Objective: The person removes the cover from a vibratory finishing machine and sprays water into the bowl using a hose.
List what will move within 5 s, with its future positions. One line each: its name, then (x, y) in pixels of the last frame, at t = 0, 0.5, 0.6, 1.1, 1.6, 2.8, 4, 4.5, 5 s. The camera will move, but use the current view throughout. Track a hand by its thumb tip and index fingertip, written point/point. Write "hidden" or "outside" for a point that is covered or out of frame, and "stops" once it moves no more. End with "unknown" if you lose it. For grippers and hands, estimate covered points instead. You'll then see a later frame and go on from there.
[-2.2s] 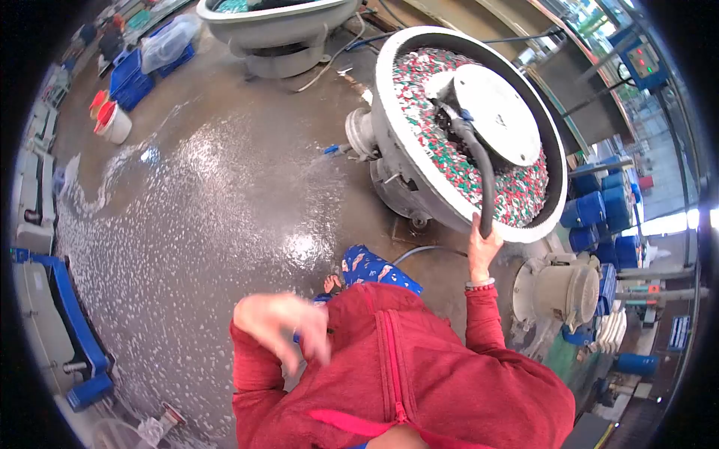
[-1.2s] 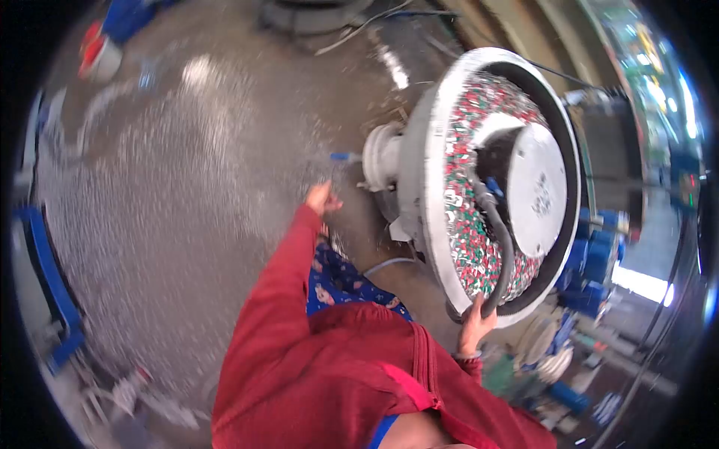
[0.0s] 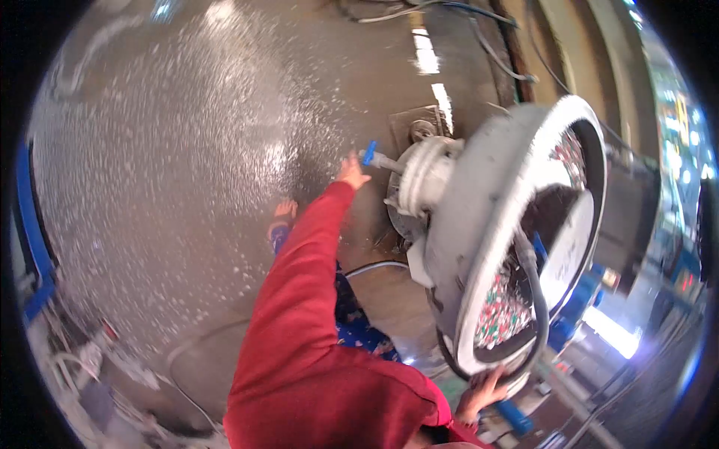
grey water hose with nozzle: (540, 309) (521, 381) (505, 400) outside outside (486, 430) (475, 437) (476, 438) (482, 443)
left hand: (363, 179)/(352, 155) (221, 298)/(223, 299) (231, 315)/(232, 314) (293, 373)/(296, 367) (212, 335)/(208, 334) (306, 374)/(306, 364) (290, 382)/(285, 379) (297, 393)/(296, 389) (301, 389)/(297, 386)
right hand: (501, 365)/(496, 372) (485, 408)/(480, 408) (471, 423)/(470, 419) outside outside (466, 440)/(464, 437) (456, 445)/(457, 441) (456, 445)/(457, 440) outside/(462, 445)

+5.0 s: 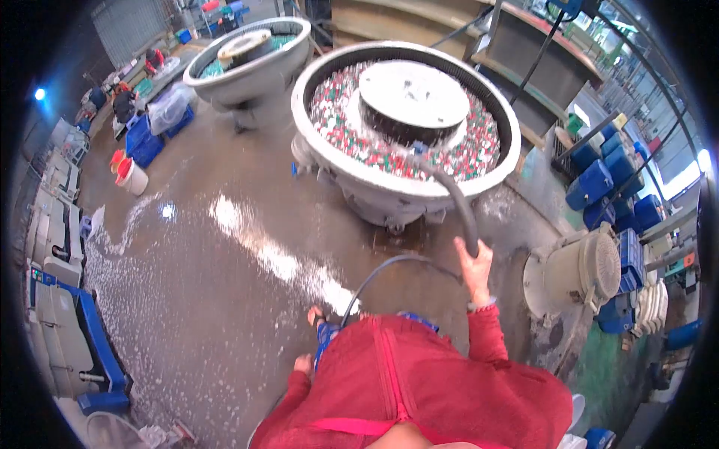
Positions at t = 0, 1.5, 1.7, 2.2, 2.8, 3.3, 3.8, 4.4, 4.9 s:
grey water hose with nozzle: (456, 194) (465, 198) (466, 196) (467, 197) (463, 203) stops
left hand: (311, 354)/(310, 357) (312, 350)/(311, 347) stops
right hand: (458, 239)/(463, 241) (468, 238)/(474, 237) (469, 239)/(474, 242) stops

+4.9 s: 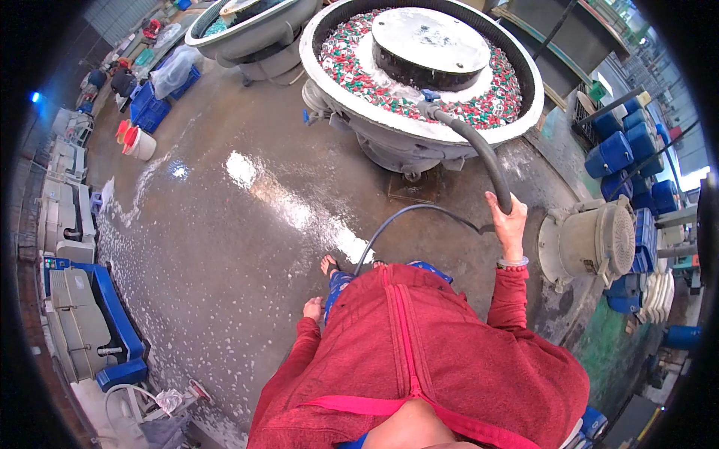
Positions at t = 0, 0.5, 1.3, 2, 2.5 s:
grey water hose with nozzle: (485, 152) (488, 141) (475, 140) (295, 156) (197, 248)
left hand: (319, 297)/(322, 296) (320, 298)/(324, 299) (321, 298)/(324, 299) (306, 307)/(309, 307) (189, 290)/(206, 270)
right hand: (487, 193)/(495, 195) (490, 184)/(498, 189) (478, 185)/(487, 181) (335, 172)/(336, 163) (222, 242)/(217, 237)

